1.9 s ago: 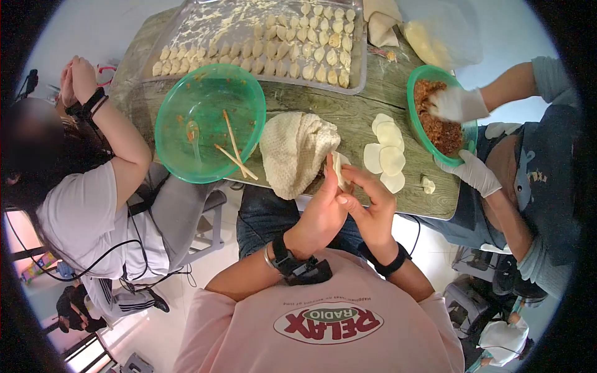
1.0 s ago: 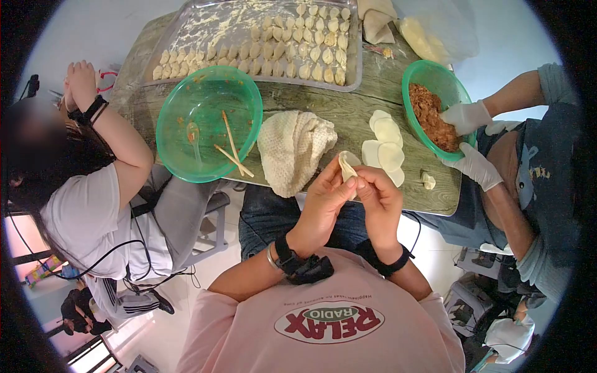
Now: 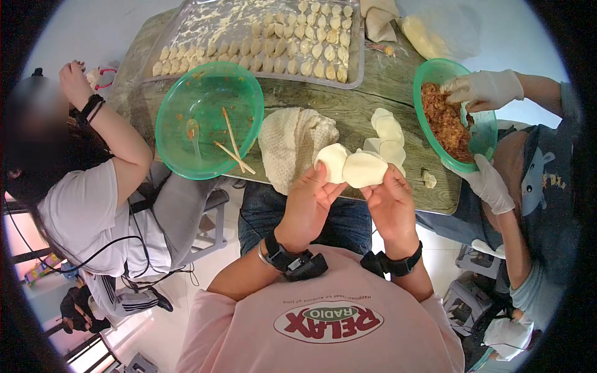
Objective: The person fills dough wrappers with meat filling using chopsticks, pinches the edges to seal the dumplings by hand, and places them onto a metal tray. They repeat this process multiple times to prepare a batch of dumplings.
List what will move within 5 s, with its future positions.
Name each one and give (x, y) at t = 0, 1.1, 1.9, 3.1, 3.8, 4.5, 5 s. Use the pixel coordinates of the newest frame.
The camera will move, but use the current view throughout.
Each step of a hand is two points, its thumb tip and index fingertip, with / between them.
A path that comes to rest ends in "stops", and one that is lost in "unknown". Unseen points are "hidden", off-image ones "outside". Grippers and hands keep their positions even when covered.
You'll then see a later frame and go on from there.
empty green plastic bowl: (209, 121) (209, 121) (209, 121) (209, 121) (209, 121) (215, 116) (372, 32)
pair of wooden chopsticks: (234, 149) (234, 149) (233, 146) (416, 129) stops
round dough wrapper: (364, 170) (342, 210) (356, 206) (395, 214) (381, 210) (381, 211) (392, 220)
left hand: (320, 162)/(339, 156) (339, 205)/(347, 187) (235, 172)/(237, 153) (417, 138)/(423, 127) (154, 147)/(140, 138) (162, 168)/(164, 164) (344, 31)/(338, 37)
right hand: (390, 169)/(378, 160) (356, 208)/(348, 199) (376, 211)/(362, 192) (410, 218)/(400, 205) (399, 214)/(389, 198) (399, 213)/(391, 202) (409, 223)/(399, 209)

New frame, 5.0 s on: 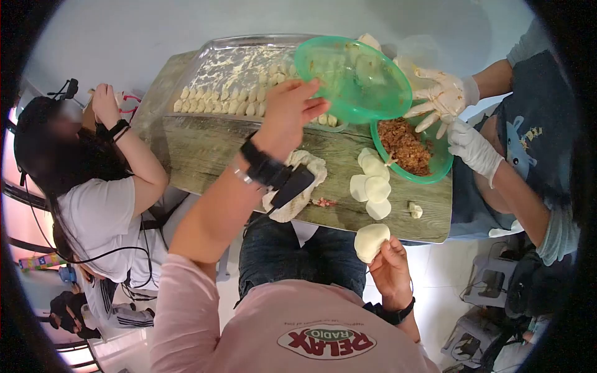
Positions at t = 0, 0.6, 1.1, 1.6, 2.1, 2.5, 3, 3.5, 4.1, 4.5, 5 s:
empty green plastic bowl: (353, 79) (428, 213) stops
round dough wrapper: (371, 242) (376, 222) (329, 217) (295, 199) (227, 218) (200, 222) (206, 211) (260, 200) (273, 210) (294, 205) (284, 206)
round dough wrapper: hidden hidden hidden (333, 209) (274, 181) (220, 165) (182, 142) stops
left hand: (317, 82)/(314, 88) (366, 162)/(365, 142) (330, 221)/(327, 193) (288, 194)/(291, 187) (215, 215)/(223, 208) (188, 219)/(195, 212) (197, 207)/(201, 199) (254, 200)/(249, 186) (267, 205)/(267, 191) (277, 214)/(285, 204) (276, 204)/(281, 200)
right hand: (387, 244)/(378, 232) (392, 230)/(386, 217) (343, 225)/(339, 212) (334, 205)/(331, 194) (261, 174)/(261, 161) (201, 160)/(199, 153) (219, 195)/(214, 198) (278, 198)/(271, 195) (291, 204)/(284, 196) (305, 209)/(299, 199) (292, 223)/(292, 199)

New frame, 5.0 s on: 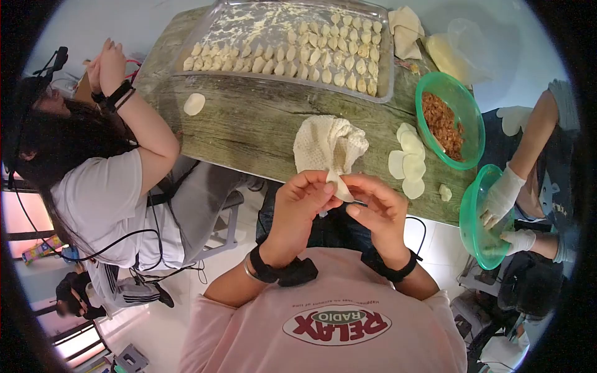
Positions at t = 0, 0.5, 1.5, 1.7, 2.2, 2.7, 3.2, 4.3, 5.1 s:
round dough wrapper: (339, 186) (351, 191) (351, 189) (348, 191) (351, 187) (347, 189) (357, 174) (373, 187) (424, 215)
round dough wrapper: hidden hidden hidden hidden hidden hidden (328, 180) (213, 92) (208, 90)
left hand: (329, 184)/(333, 179) (347, 198)/(345, 185) (342, 187)/(341, 178) (341, 190)/(340, 184) (343, 193)/(340, 183) (344, 193)/(341, 183) (312, 175)/(325, 167) (220, 106)/(218, 97) (423, 132)/(420, 119)
right hand: (349, 207)/(351, 180) (363, 191)/(356, 185) (356, 190)/(356, 174) (361, 185)/(358, 179) (357, 181)/(358, 171) (357, 185)/(356, 179) (379, 168)/(364, 164) (395, 180)/(380, 170) (444, 205)/(434, 199)

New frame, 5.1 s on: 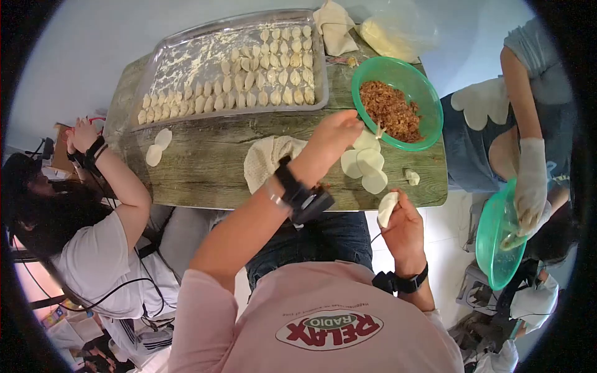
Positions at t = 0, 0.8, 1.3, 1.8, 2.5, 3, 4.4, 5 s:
green bowl of meat filling: (396, 104) (396, 115) (308, 135) (233, 156) (212, 168) (198, 171) (208, 168) (208, 168)
pair of wooden chopsticks: (380, 131) (386, 167) (297, 237) (234, 250) (228, 241) (218, 234) (175, 215) (165, 214)
round dough wrapper: (387, 209) (402, 228) (382, 220) (378, 219) (369, 216) (365, 214) (363, 217) (363, 219)
left hand: (360, 128)/(357, 115) (369, 138)/(366, 135) (273, 200)/(271, 189) (214, 221)/(209, 212) (205, 223)/(203, 220) (198, 221)/(195, 220) (190, 214)/(184, 211) (178, 209)/(172, 206)
right hand: (406, 194)/(394, 190) (419, 215)/(409, 210) (396, 207)/(385, 202) (391, 204)/(382, 201) (382, 200)/(371, 197) (380, 198)/(369, 195) (377, 201)/(366, 199) (378, 202)/(366, 200)

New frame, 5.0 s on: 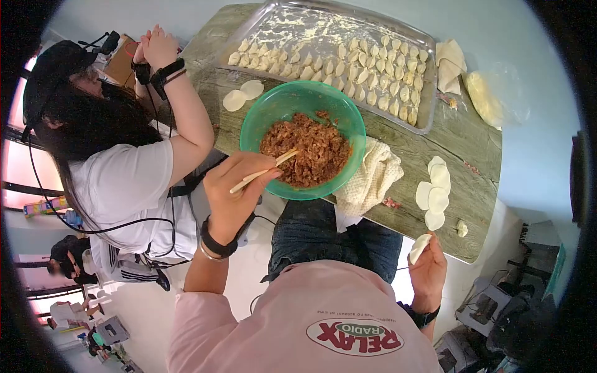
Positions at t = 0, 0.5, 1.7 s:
pair of wooden chopsticks: (264, 171) (309, 200) (303, 196)
round dough wrapper: (420, 248) (408, 231) (250, 211)
left hand: (274, 171)/(271, 164) (308, 203)/(320, 196) (235, 201)/(254, 184)
right hand: (438, 238)/(429, 233) (427, 229)/(420, 217) (305, 229)/(297, 214)

